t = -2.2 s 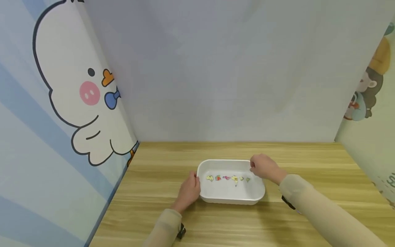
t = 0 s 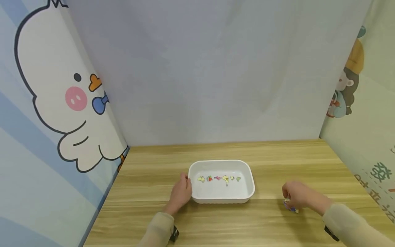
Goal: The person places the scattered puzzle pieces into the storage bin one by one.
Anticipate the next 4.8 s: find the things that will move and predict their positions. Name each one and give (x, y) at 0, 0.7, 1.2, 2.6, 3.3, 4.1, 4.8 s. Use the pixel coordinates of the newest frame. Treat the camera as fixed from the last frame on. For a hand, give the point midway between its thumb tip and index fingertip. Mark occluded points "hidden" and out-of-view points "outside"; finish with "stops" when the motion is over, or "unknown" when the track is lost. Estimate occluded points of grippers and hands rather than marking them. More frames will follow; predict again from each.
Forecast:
small purple puzzle piece: (291, 207) (286, 206) (285, 207) (269, 185) (258, 174) (244, 174) (227, 179)
right hand: (279, 197) (279, 201) (278, 201) (259, 178) (250, 168) (238, 169) (224, 174)

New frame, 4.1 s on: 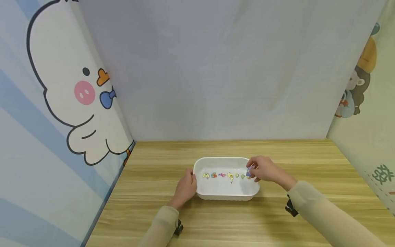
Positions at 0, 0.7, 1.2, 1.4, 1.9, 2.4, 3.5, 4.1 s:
small purple puzzle piece: (249, 172) (232, 176) (215, 181) (213, 183) (212, 188) stops
right hand: (243, 167) (229, 171) (215, 178) (213, 179) (213, 183) (212, 183) (224, 172) (237, 172)

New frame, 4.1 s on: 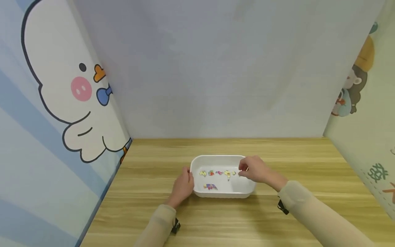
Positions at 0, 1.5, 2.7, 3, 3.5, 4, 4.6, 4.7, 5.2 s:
long yellow and blue puzzle piece: (300, 199) (300, 199) (299, 198) (299, 199) (291, 197) (285, 197) (272, 189) (272, 188) (273, 183)
right hand: (235, 170) (278, 185) (287, 192) (286, 192) (277, 185) (274, 182) (271, 182) (271, 181) (271, 176)

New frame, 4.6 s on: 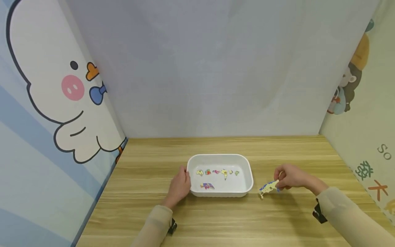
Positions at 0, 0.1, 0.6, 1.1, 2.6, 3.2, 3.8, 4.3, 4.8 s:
long yellow and blue puzzle piece: (269, 188) (269, 187) (269, 182) (264, 171) (240, 168) (233, 172) (230, 176) (228, 180) (229, 183)
right hand: (268, 180) (267, 180) (267, 175) (264, 165) (242, 163) (235, 166) (230, 170) (228, 174) (230, 176)

